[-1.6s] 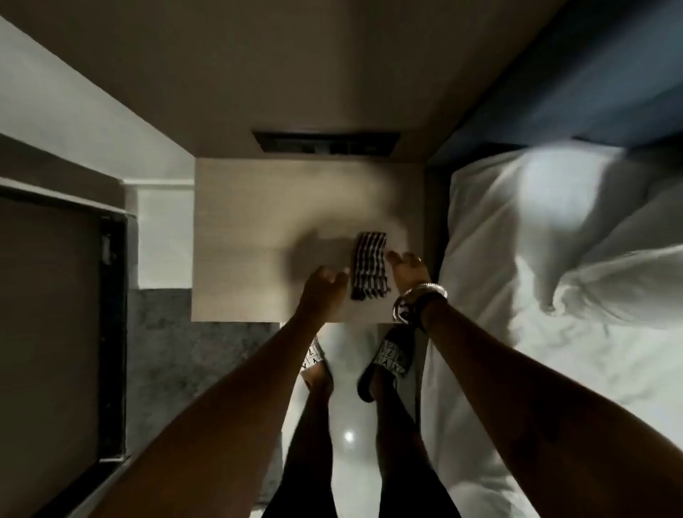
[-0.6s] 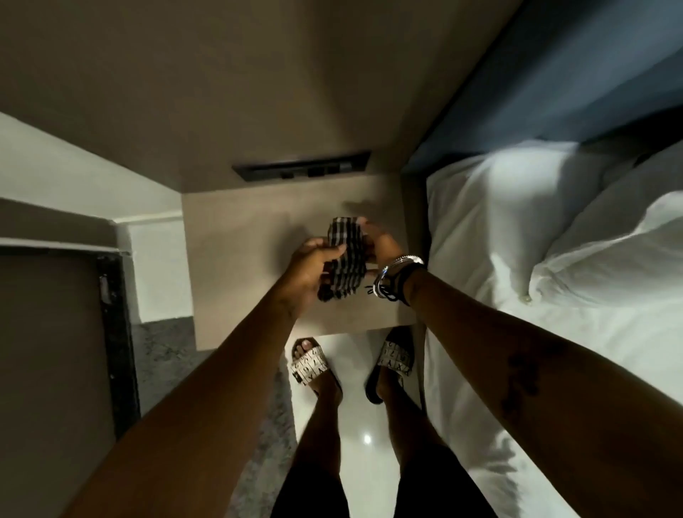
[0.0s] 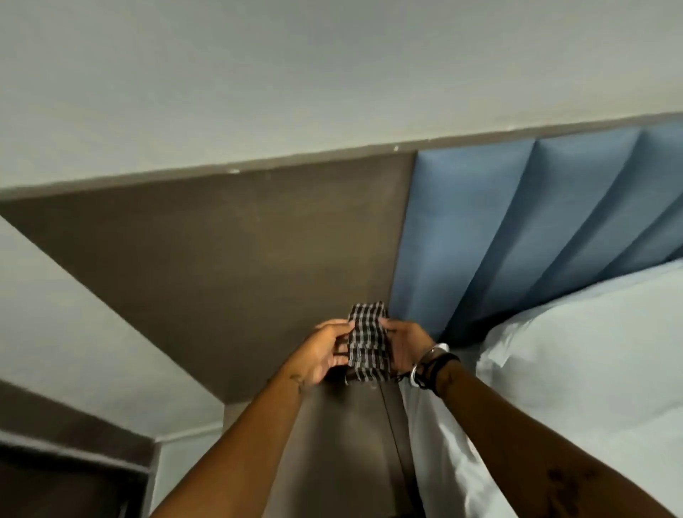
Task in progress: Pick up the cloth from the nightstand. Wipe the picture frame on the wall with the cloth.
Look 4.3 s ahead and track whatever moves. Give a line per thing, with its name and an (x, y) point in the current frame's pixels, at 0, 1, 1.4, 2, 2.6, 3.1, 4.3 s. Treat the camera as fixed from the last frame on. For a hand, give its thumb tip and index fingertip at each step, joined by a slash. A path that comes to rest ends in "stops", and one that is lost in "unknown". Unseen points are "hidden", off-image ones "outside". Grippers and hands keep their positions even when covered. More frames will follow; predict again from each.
black and white checkered cloth: (368, 342) outside hidden hidden hidden outside outside
left hand: (355, 327)/(358, 327) outside unknown
right hand: (377, 326)/(360, 333) outside unknown

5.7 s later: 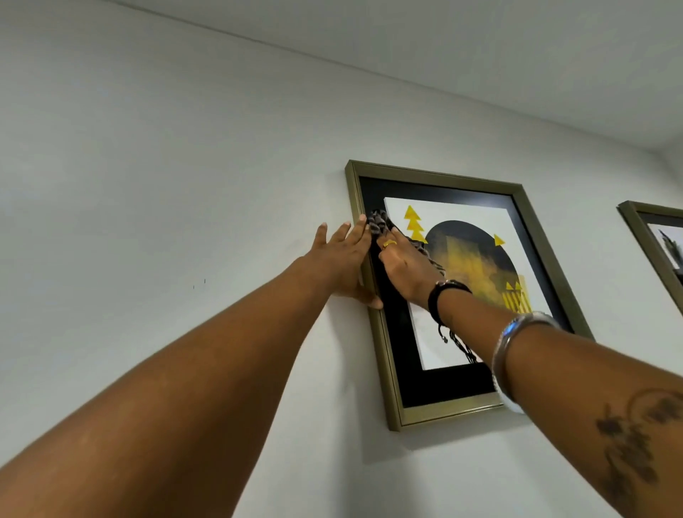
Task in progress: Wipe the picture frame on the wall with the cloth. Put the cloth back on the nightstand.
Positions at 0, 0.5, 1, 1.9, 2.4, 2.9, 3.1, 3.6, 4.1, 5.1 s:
black and white checkered cloth: (391, 229) (376, 193) (369, 175) (424, 334) (444, 384) (525, 360) (560, 353) (562, 357) (513, 428) hidden
left hand: (381, 305)/(370, 224) (382, 304)/(373, 222) (381, 305)/(372, 222) (381, 306)/(370, 224) (384, 307)/(372, 227) (384, 305)/(372, 228) (385, 306)/(373, 228) (383, 306)/(372, 228) (413, 359)/(398, 280) unknown
right hand: (383, 248)/(371, 233) (373, 212)/(375, 202) (371, 198)/(367, 210) (395, 360)/(394, 326) (451, 425)/(434, 395) (530, 383)/(520, 373) (556, 361)/(550, 386) (549, 370)/(555, 361) (511, 407)/(503, 392) unknown

